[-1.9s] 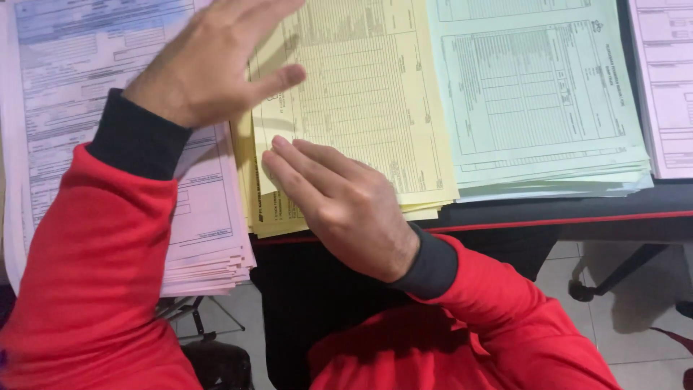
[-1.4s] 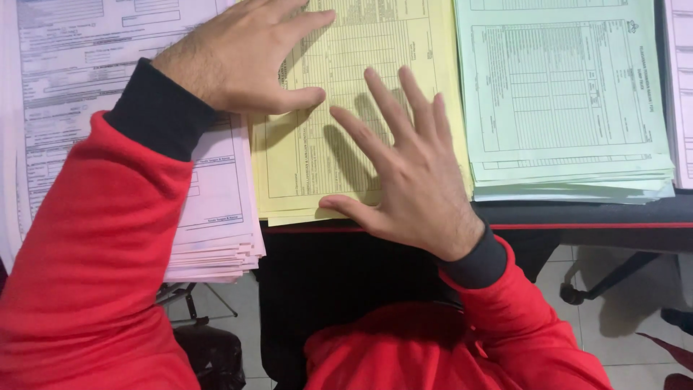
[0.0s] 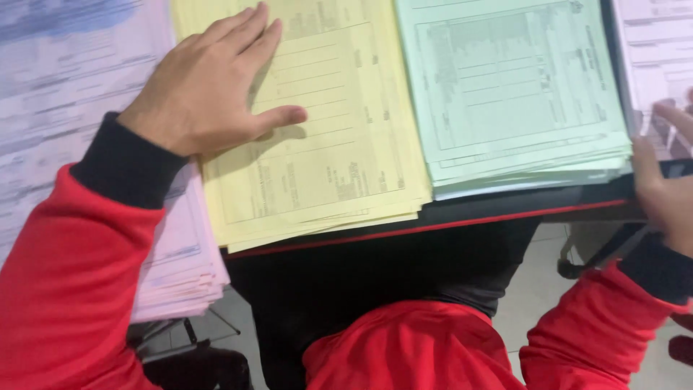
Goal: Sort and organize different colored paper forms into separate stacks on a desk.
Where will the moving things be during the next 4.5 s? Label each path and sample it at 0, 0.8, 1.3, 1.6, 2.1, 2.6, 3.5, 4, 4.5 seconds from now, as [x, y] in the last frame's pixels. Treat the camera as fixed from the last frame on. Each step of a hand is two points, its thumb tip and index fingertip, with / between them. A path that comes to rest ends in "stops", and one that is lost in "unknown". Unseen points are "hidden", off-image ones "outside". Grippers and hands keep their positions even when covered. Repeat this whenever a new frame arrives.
pink form with dark section bars: [658, 49] outside outside outside [460, 128] [316, 154] outside [218, 219] [218, 219]
left hand: [306, 119]/[276, 20] [286, 116]/[278, 28] [286, 116]/[279, 27] [285, 115]/[277, 28] [305, 90]/outside unknown

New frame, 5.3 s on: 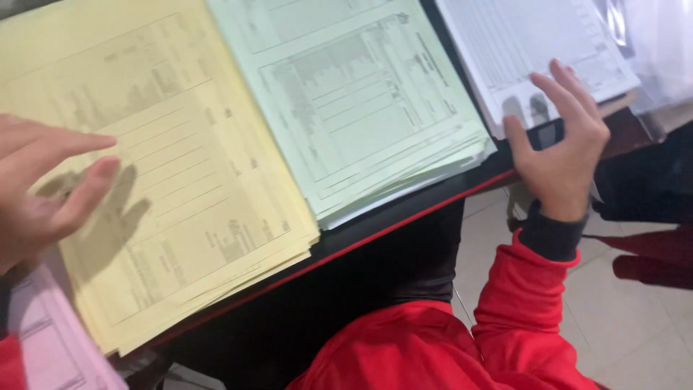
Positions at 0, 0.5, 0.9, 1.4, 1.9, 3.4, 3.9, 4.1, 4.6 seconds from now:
pale blue grid form: [525, 38] [541, 46] [376, 82] [293, 190] hidden [259, 123] [359, 69] [357, 71] [353, 86]
left hand: [111, 167]/[109, 146] [110, 176]/[106, 133] [104, 157]/[67, 95] [124, 162]/[128, 168] unknown
right hand: [511, 117]/[529, 76] [570, 107]/[594, 43] [549, 128]/[558, 113] [452, 131]/[486, 102] [400, 198]/[417, 186] [376, 155]/[343, 187] [438, 150]/[411, 144] [423, 172]/[403, 147] [511, 114]/[520, 74]

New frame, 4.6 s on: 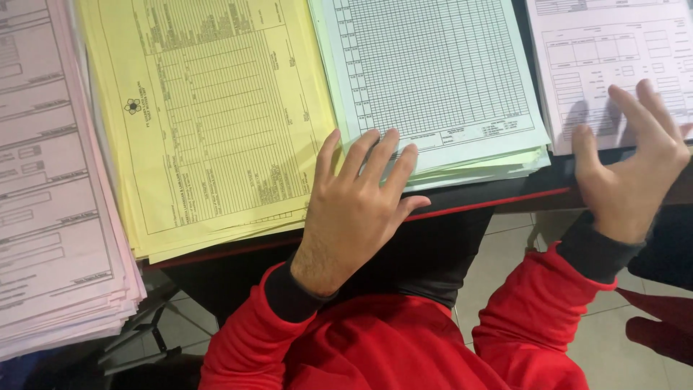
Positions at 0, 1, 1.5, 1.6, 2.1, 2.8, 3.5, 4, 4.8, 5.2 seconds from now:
pink docket form with boxes: [612, 49] [631, 73] [403, 170] [359, 167] [273, 183] [12, 232] outside outside [65, 160] [35, 163]
left hand: [431, 197]/[409, 148] [430, 197]/[415, 135] [274, 173]/[252, 161] [225, 203]/[214, 208] [162, 283]/[166, 279] outside outside outside [72, 287]/[35, 254] [74, 322]/[22, 252]
right hand: [585, 130]/[607, 90] [663, 108]/[669, 94] [558, 172]/[572, 172] [597, 141]/[602, 93] [472, 174]/[488, 153] [323, 254]/[322, 253] [84, 330]/[64, 331] [77, 323]/[27, 316] [95, 320]/[90, 301] [201, 325]/[173, 314]

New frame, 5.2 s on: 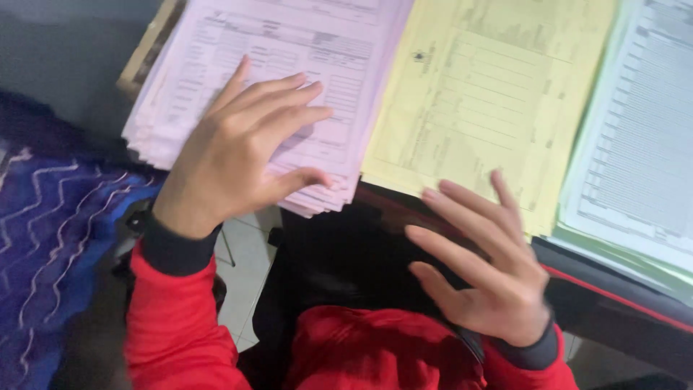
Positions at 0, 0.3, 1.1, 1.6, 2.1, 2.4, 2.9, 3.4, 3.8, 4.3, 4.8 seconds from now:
pale blue grid form: outside outside outside outside outside [569, 295] [582, 210] [663, 190] outside outside outside
left hand: [338, 190]/[331, 117] [487, 292]/[486, 244] [565, 262]/[562, 233] [559, 260]/[557, 234] [553, 247]/[555, 228] [358, 197]/[379, 158] [469, 231]/[469, 240] [616, 268]/[617, 266] [634, 231]/[663, 228] [635, 234]/[659, 220] [616, 220]/[654, 219]
right hand: [421, 253]/[419, 231] outside outside outside outside outside outside [667, 297]/[669, 278] outside outside outside

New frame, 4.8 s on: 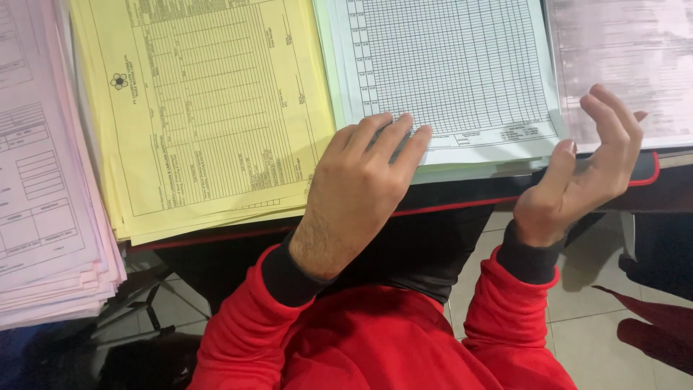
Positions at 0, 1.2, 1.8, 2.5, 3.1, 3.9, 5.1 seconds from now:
pale blue grid form: hidden [366, 152] [352, 190] [325, 201] [321, 206] hidden hidden
pale blue grid form: [444, 54] [230, 70] [228, 81] [232, 90] [251, 85] [263, 89] [289, 60]
left hand: [402, 142]/[423, 128] [211, 177]/[229, 161] [219, 215]/[259, 204] [215, 215]/[228, 210] [221, 211]/[232, 209] [206, 205]/[222, 210] [223, 175]/[238, 166]
right hand: [568, 141]/[582, 103] [584, 153]/[580, 103] [455, 167]/[468, 144] [379, 173]/[360, 168] [396, 167]/[368, 186] [393, 151]/[350, 169] [481, 159]/[482, 132]

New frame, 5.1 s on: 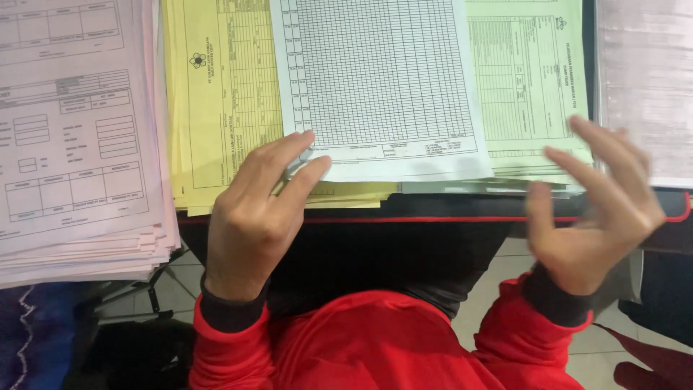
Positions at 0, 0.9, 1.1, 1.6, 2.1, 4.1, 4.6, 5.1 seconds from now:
pink form with smudged print: [648, 70] outside outside [572, 106] [436, 143] [53, 137] [49, 129] [49, 129]
left hand: [300, 163]/[319, 156] [350, 205]/[327, 159] [343, 203]/[325, 160] [352, 173]/[318, 141] [264, 163]/[281, 167] [73, 230]/[23, 218] [60, 237]/[8, 208] [101, 232]/[102, 211]
right hand: [541, 178]/[547, 153] [666, 154]/[672, 134] outside [648, 234]/[670, 209] [570, 191]/[590, 173] unknown

